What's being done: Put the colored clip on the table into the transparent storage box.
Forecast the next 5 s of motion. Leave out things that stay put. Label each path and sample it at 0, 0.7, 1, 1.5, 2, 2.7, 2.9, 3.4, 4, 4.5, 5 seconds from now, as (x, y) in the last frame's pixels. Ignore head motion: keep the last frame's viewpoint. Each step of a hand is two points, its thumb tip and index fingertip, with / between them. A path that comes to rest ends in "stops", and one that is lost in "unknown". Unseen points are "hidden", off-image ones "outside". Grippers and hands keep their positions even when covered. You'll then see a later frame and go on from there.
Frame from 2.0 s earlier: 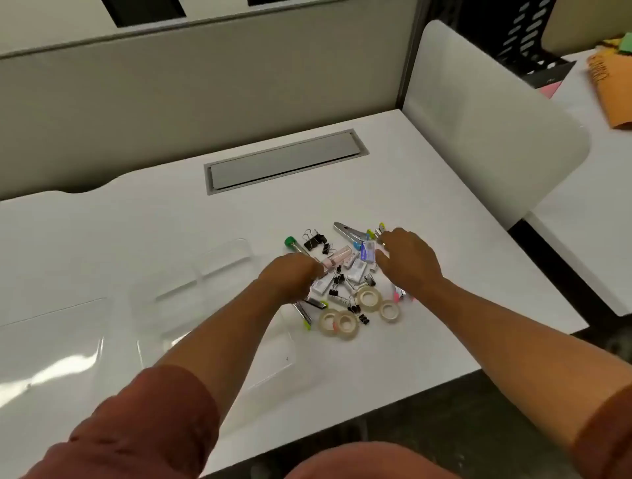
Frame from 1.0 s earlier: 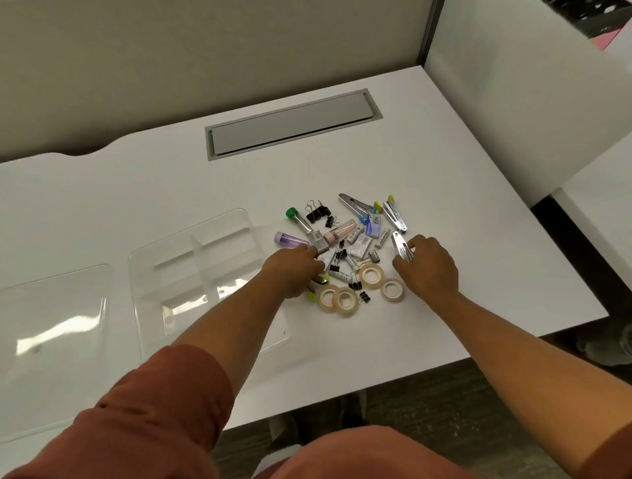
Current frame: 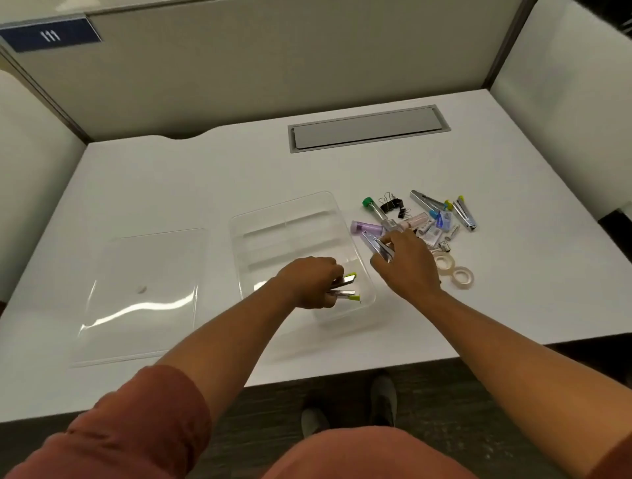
metal clip with lime tips: (343, 288) (339, 308) stops
metal clip with pink tips: (378, 246) (357, 256) (328, 275) (319, 292) (326, 282) (338, 290) (341, 292) hidden hidden (333, 294) (333, 294)
metal clip with blue tips: (428, 202) (428, 202) (428, 202) (428, 202) (428, 202) (428, 202) (428, 202) (428, 202) (431, 210) (426, 216) (405, 205)
metal clip with yellow tips: (462, 213) (462, 213) (462, 213) (462, 213) (462, 213) (462, 213) (462, 213) (462, 213) (457, 206) (454, 209) (430, 194)
left hand: (336, 293)/(337, 279) (322, 275)/(326, 276) (296, 262)/(302, 264) (289, 269)/(296, 268) (321, 273)/(321, 272) (335, 285)/(323, 284) (346, 267)/(332, 272) (390, 235)/(386, 243) (416, 201)/(432, 190) (418, 205)/(426, 202) (404, 205)/(406, 193)
right hand: (377, 256)/(384, 253) (358, 264)/(359, 255) (334, 279)/(324, 263) (335, 290)/(323, 280) (356, 268)/(349, 263) (368, 267)/(362, 262) (379, 266)/(373, 262) (439, 248)/(434, 246) (462, 211)/(468, 203) (454, 215)/(460, 214) (431, 203)/(432, 196)

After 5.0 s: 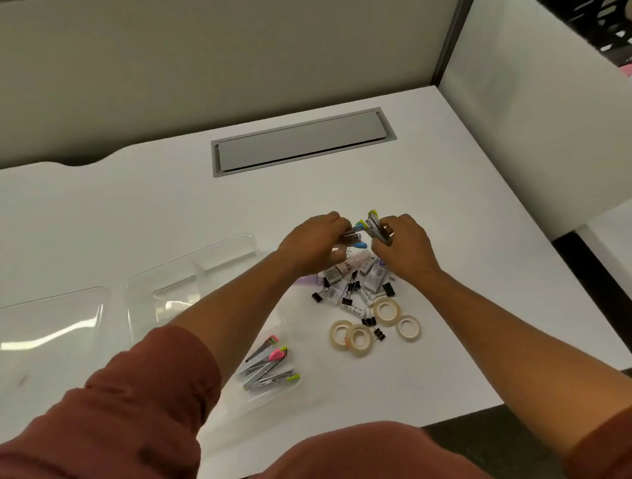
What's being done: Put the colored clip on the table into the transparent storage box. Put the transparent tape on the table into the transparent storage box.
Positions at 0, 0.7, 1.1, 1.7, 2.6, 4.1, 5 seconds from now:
metal clip with blue tips: (352, 237) (269, 344) (273, 364) stops
metal clip with yellow tips: (376, 228) (272, 280) (269, 302) (250, 347) hidden hidden hidden
transparent tape roll: (342, 334) (342, 334) (342, 334) (342, 334) (342, 334) (263, 339) (171, 414)
transparent tape roll with red tab: (359, 340) (359, 340) (359, 340) (359, 340) (359, 340) (303, 330) (208, 385)
left hand: (345, 247)/(348, 231) (254, 372)/(245, 356) (236, 363)/(229, 368) (204, 365)/(191, 380) (317, 322)/(324, 316) (272, 359)/(265, 321) (169, 397)/(178, 371)
right hand: (376, 241)/(378, 231) (269, 299)/(272, 287) (266, 325)/(264, 307) (250, 361)/(239, 339) (362, 318)/(356, 306) (290, 356)/(291, 317) (190, 417)/(190, 377)

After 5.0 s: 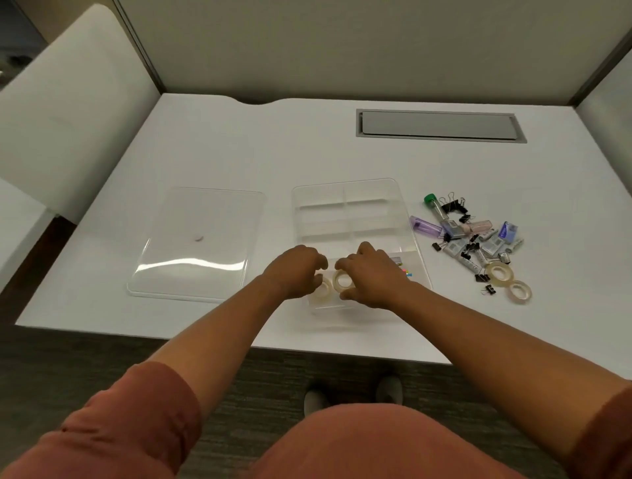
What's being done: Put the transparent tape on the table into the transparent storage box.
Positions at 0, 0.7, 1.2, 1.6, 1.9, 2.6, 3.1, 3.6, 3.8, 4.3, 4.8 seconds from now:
transparent tape roll: (500, 274) (500, 274) (500, 274) (500, 274) (508, 281) (495, 266) (403, 243) (320, 263) (320, 279) hidden hidden
whitish transparent tape roll: (519, 291) (519, 291) (519, 291) (519, 291) (522, 291) (525, 273) (427, 256) (344, 277) (341, 288) (351, 286) (351, 286)
left hand: (322, 274)/(326, 261) (357, 251)/(361, 250) (448, 255)/(450, 246) (498, 276)/(502, 260) (507, 286)/(519, 265) (498, 273)/(499, 253) (410, 255)/(412, 227) (324, 275)/(330, 247) (323, 286)/(333, 262) (353, 286)/(354, 269) (409, 245)/(404, 249)
right hand: (338, 292)/(339, 266) (376, 268)/(376, 250) (467, 273)/(472, 255) (517, 289)/(527, 278) (517, 294)/(531, 277) (514, 276)/(520, 264) (416, 264)/(422, 243) (337, 286)/(339, 263) (338, 292)/(337, 265) (379, 270)/(378, 248) (436, 255)/(437, 239)

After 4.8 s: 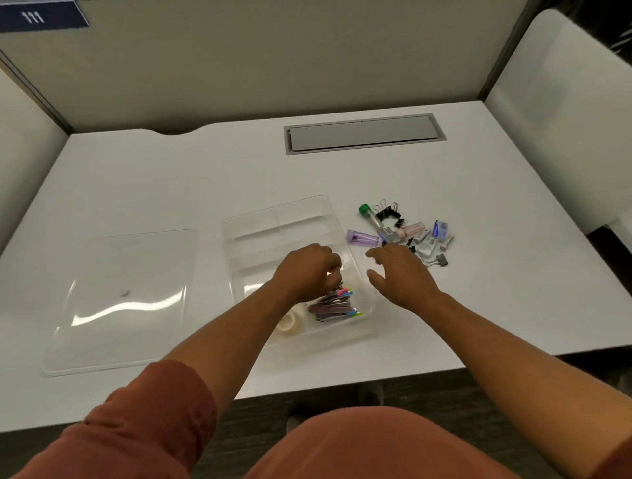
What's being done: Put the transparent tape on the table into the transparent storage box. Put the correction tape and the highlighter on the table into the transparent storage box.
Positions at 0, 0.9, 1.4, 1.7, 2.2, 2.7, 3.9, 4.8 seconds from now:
purple tube: (363, 239) hidden hidden hidden hidden (336, 215) hidden (274, 294)
pink tube: (411, 230) (411, 230) (409, 233) (415, 220) (410, 216) (374, 215) (296, 240) (253, 283)
clear tube with green cap: (370, 216) (370, 216) (378, 221) (384, 219) (383, 221) (348, 192) (278, 276) (267, 266)
left hand: (338, 267)/(336, 270) (367, 238)/(372, 231) (369, 219)/(377, 213) (369, 216)/(378, 210) (371, 217)/(376, 213) (346, 200)/(342, 196) (269, 280)/(276, 265) (222, 259)/(234, 255)
right hand: (369, 271)/(368, 253) (417, 230)/(400, 220) (412, 234)/(410, 226) (420, 229)/(420, 219) (411, 225)/(413, 216) (372, 223)/(375, 213) (298, 250)/(301, 236) (281, 268)/(279, 270)

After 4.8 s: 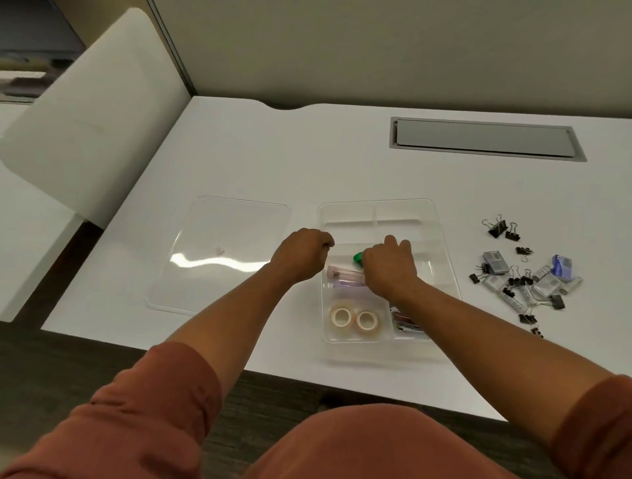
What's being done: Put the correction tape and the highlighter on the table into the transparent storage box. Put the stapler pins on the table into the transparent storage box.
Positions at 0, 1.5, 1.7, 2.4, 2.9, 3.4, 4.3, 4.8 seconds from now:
clear tube with green cap: (361, 260) (341, 267) stops
grey staple box: (496, 262) (496, 262) (500, 261) (485, 237) (420, 252) (407, 264) hidden hidden
blue staple box: (562, 267) hidden (565, 262) (507, 251) (462, 243) (424, 270) stops
slim white staple box: (571, 284) (571, 284) (571, 284) (571, 284) (571, 284) (571, 284) outside (591, 298)
left hand: (321, 243)/(330, 241) (502, 255)/(505, 239) (508, 266)/(509, 240) (504, 243)/(494, 231) (436, 262)/(430, 247) (418, 267)/(416, 252) (563, 301)/(563, 301) (521, 284)/(525, 283)
right hand: (375, 266)/(371, 267) (556, 264)/(554, 249) (572, 269)/(569, 253) (561, 257)/(567, 260) (461, 237)/(458, 234) (425, 246)/(424, 236) (630, 366)/outside (580, 303)/(583, 295)

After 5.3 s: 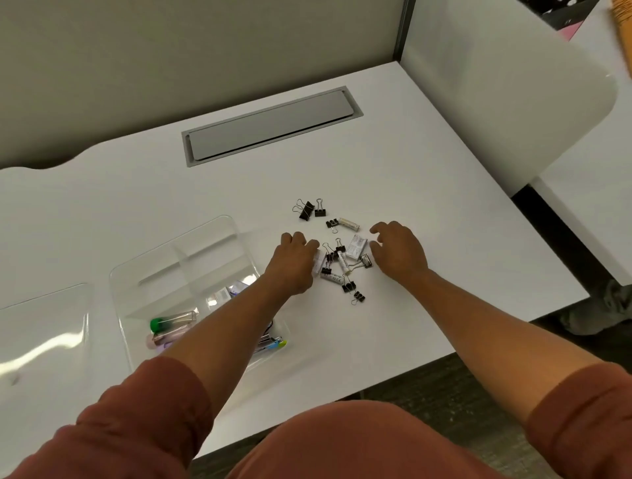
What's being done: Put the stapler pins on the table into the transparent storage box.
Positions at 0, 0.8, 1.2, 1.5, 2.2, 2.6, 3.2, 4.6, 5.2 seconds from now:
white staple box: (318, 262) (303, 248) (206, 269) (200, 298) hidden hidden hidden (210, 300) (210, 300)
white staple box: (357, 247) (327, 234) (233, 268) (228, 290) hidden hidden hidden (226, 294) (226, 294)
slim white staple box: (349, 224) (349, 224) (349, 224) (349, 224) (349, 224) (349, 224) (353, 231) (143, 277) hidden
slim white staple box: hidden hidden (377, 253) (377, 253) (377, 253) (377, 253) (380, 248) (154, 270) (175, 280)
left hand: (303, 268)/(313, 243) (301, 262)/(296, 235) (215, 286)/(196, 259) (205, 310)/(194, 281) (259, 252)/(261, 255) (329, 223)/(331, 224) (343, 227)/(349, 227) (135, 286)/(137, 289) (148, 269)/(157, 272)
right hand: (372, 243)/(372, 232) (324, 246)/(332, 218) (230, 285)/(224, 252) (238, 294)/(219, 272) (324, 226)/(321, 227) (385, 234)/(381, 235) (382, 249)/(383, 245) (158, 273)/(157, 265) (182, 254)/(183, 246)

